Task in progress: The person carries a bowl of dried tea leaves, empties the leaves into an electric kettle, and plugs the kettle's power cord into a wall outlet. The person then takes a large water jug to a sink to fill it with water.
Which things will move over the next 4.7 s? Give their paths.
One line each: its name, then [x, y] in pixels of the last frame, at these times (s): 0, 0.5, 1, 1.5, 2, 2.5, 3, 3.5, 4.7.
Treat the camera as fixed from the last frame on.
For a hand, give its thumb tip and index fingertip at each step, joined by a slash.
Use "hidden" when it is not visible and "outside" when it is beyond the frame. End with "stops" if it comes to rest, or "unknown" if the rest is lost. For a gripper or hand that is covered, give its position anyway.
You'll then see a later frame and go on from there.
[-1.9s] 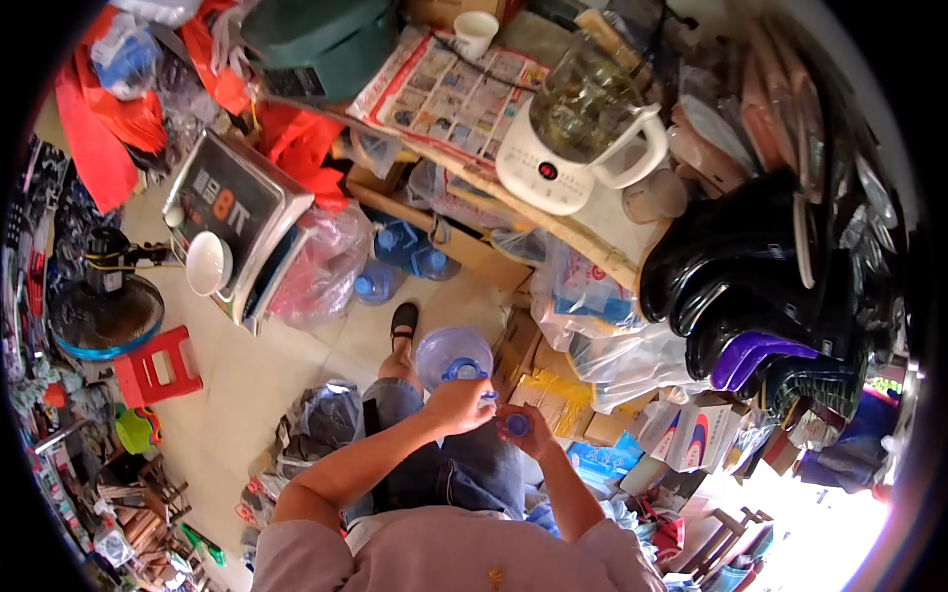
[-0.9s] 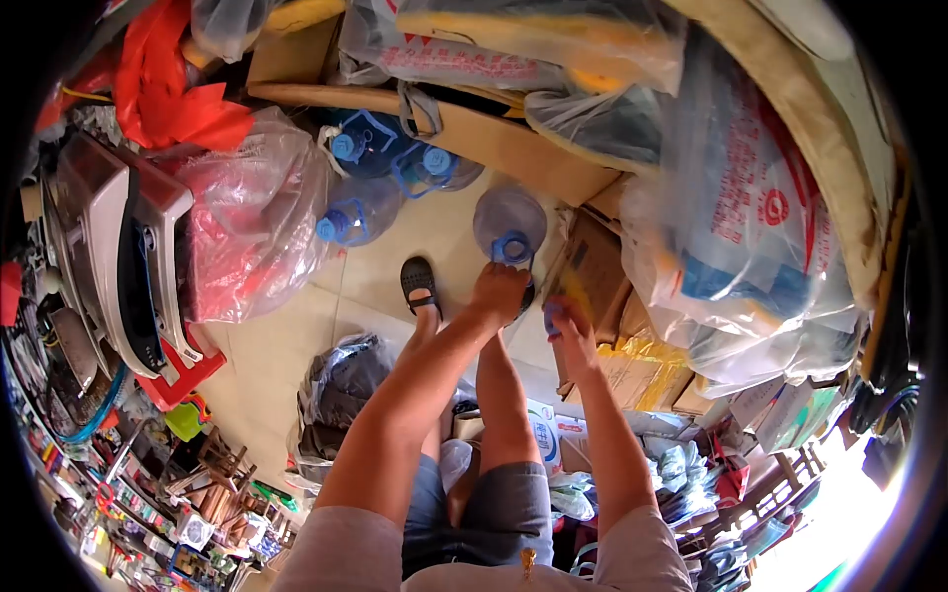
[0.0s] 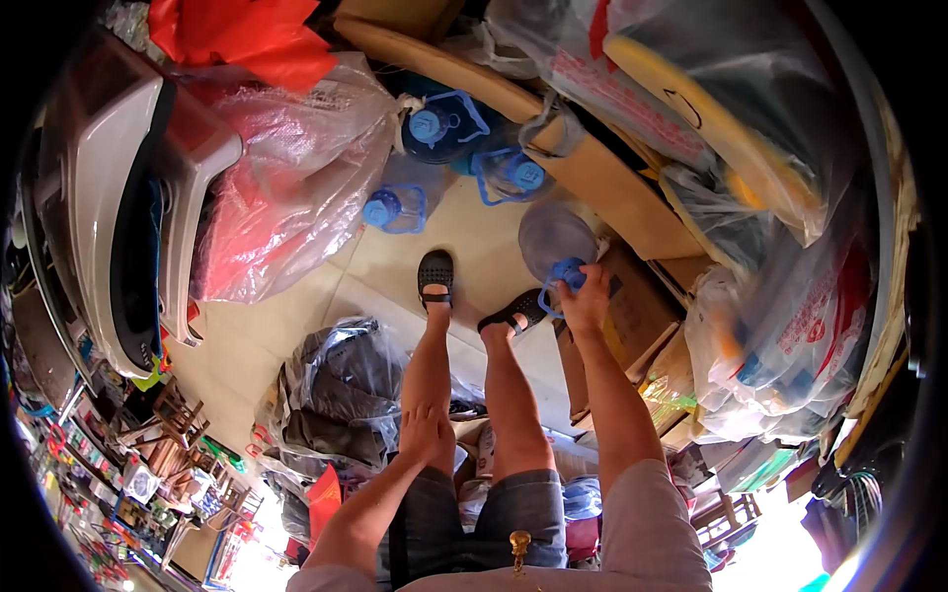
clear water jug with blue handle: [557, 246] [551, 243] [553, 243] [553, 243] [566, 249] [544, 263] [544, 263] [544, 263] hidden
blue jug cap: [572, 275] [569, 281] [570, 278] [571, 269] [582, 280] [583, 283] [583, 287] [583, 291] hidden
clear water jug with blue handle: [514, 172] [514, 172] [514, 172] [514, 172] [514, 172] [514, 172] [551, 204] [539, 199] [519, 206]
large water jug with white cloth strap: [443, 127] [443, 127] [443, 127] [443, 127] [443, 127] [443, 127] [443, 127] [443, 127] [440, 175]
blue jug cap: [425, 126] [425, 126] [425, 126] [425, 126] [425, 126] [425, 126] [425, 126] [425, 126] [437, 185]
left hand: [443, 422]/[439, 405] [440, 416]/[441, 398] [439, 414]/[439, 395] [439, 412]/[439, 399] [439, 413]/[440, 403] [437, 412]/[439, 400] [433, 411]/[435, 400] [430, 411]/[433, 401] [395, 432]/[395, 423]
right hand: [565, 286]/[581, 267] [565, 291]/[579, 273] [573, 277]/[583, 288] [561, 276]/[589, 270] [578, 292]/[592, 270] [509, 199]/[541, 164] [562, 233]/[591, 214] [533, 229]/[576, 212] [451, 215]/[454, 228]

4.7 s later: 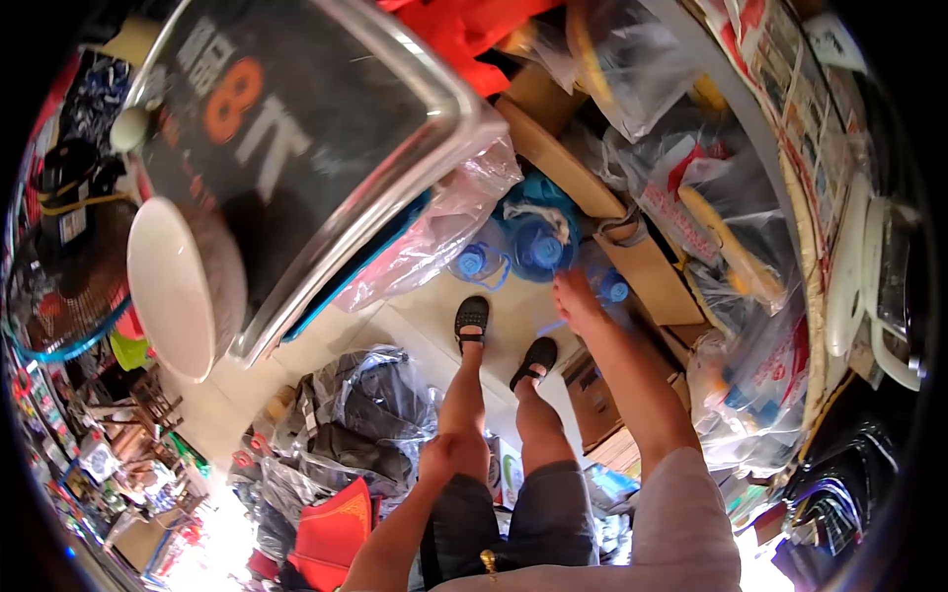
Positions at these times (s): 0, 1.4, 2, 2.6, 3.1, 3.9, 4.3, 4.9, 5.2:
large water jug with white cloth strap: [539, 243] [205, 471] [152, 474] [151, 490] [167, 511] [188, 539] stops
blue jug cap: [545, 252] [199, 493] [147, 486] [154, 504] [168, 521] [188, 546] [192, 550] [189, 548] [186, 545]
left hand: [456, 445]/[455, 438] [199, 483]/[192, 479] [145, 474]/[142, 475] [154, 496]/[153, 498] [169, 514]/[168, 516] [188, 542]/[189, 544] [193, 547]/[193, 549] [188, 544]/[188, 546] [185, 542]/[185, 544]
right hand: [553, 275]/[556, 285] [194, 513]/[193, 506] [134, 496]/[138, 496] [142, 507]/[145, 508] [159, 524]/[161, 524] [183, 548]/[184, 549] stops

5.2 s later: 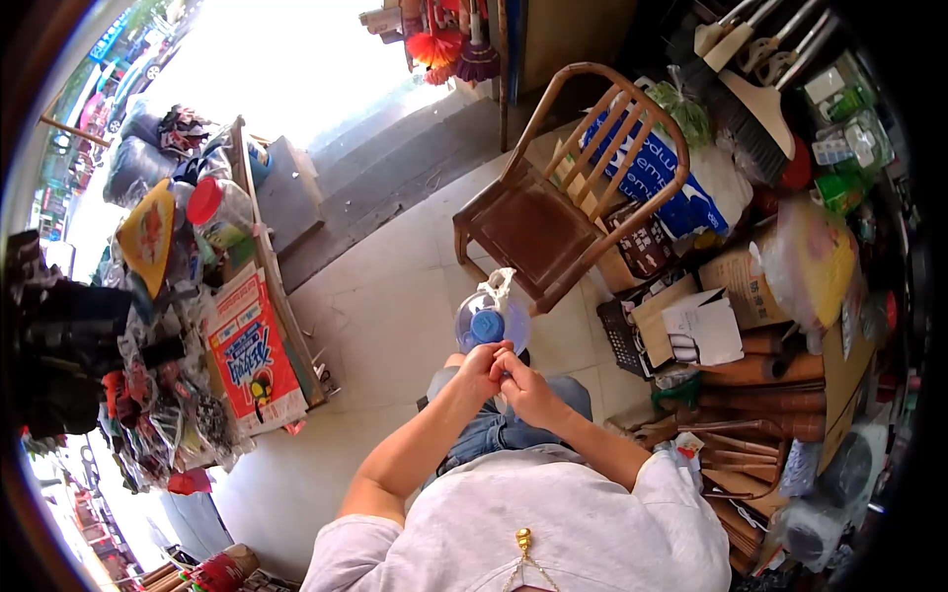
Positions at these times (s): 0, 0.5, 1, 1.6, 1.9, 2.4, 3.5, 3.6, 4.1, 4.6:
large water jug with white cloth strap: [492, 323] [498, 191] [494, 185] [484, 184] [483, 180] [499, 185] [390, 22] [401, 6] outside hidden
blue jug cap: [487, 326] [501, 196] [509, 177] [499, 176] [501, 180] [539, 202] [433, 98] [441, 111] hidden hidden
left hand: [505, 343]/[502, 343] [510, 224]/[510, 221] [515, 212]/[517, 214] [502, 209]/[509, 216] [489, 205]/[491, 217] [489, 208]/[492, 221] [369, 29]/[366, 35] [382, 9]/[380, 14] outside outside
right hand: [505, 381]/[498, 376] [500, 231]/[498, 226] [505, 178]/[525, 170] [502, 185]/[505, 166] [506, 191]/[505, 174] [541, 207]/[548, 198] [431, 89]/[431, 86] [440, 98]/[441, 97] [511, 36]/[516, 33] [616, 22]/[618, 22]

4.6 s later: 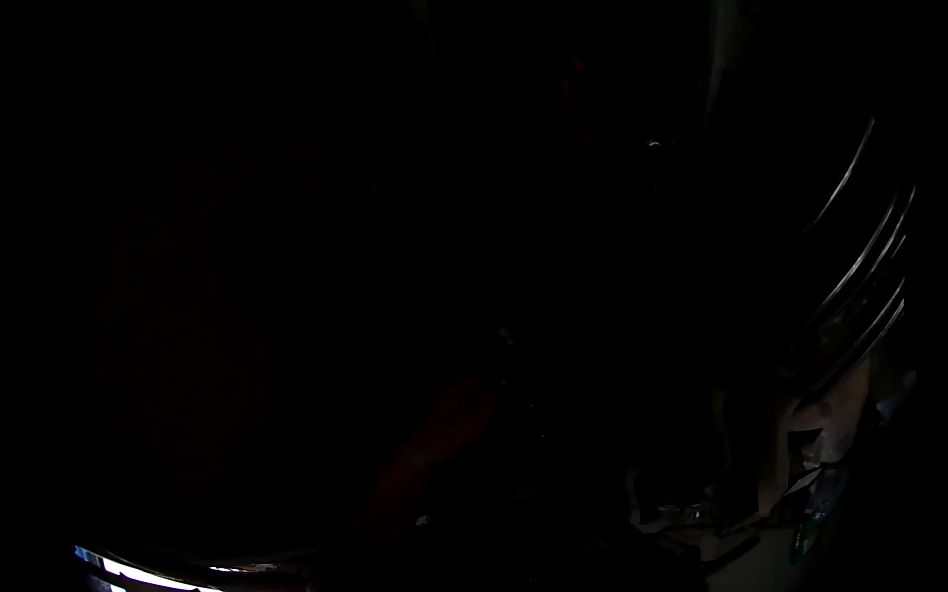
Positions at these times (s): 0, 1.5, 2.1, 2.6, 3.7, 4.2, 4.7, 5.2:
blue jug cap: hidden [539, 210] [539, 190] [538, 185] [534, 176] stops
left hand: [489, 397]/[490, 380] [503, 149]/[500, 154] stops
right hand: [552, 482]/[544, 469] [533, 204]/[529, 212] [534, 184]/[529, 196] [532, 177]/[526, 194] [528, 169]/[523, 185] stops

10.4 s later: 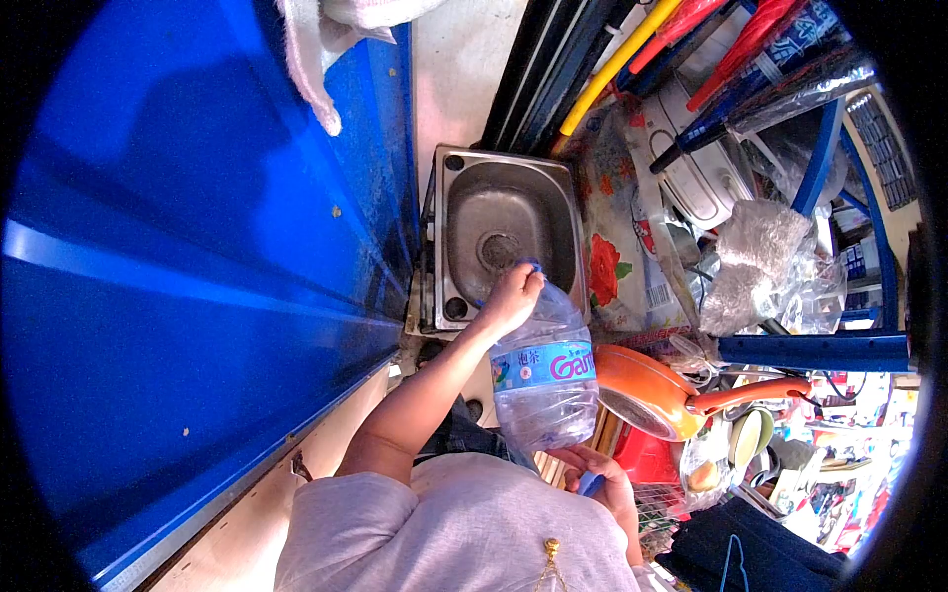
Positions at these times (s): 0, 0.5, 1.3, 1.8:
left hand: [539, 275]/[536, 281] [536, 268]/[533, 279] [521, 260]/[521, 273] [512, 259]/[509, 269]
right hand: [594, 467]/[565, 445] [598, 464]/[568, 444] [596, 468]/[571, 438] [575, 466]/[563, 422]

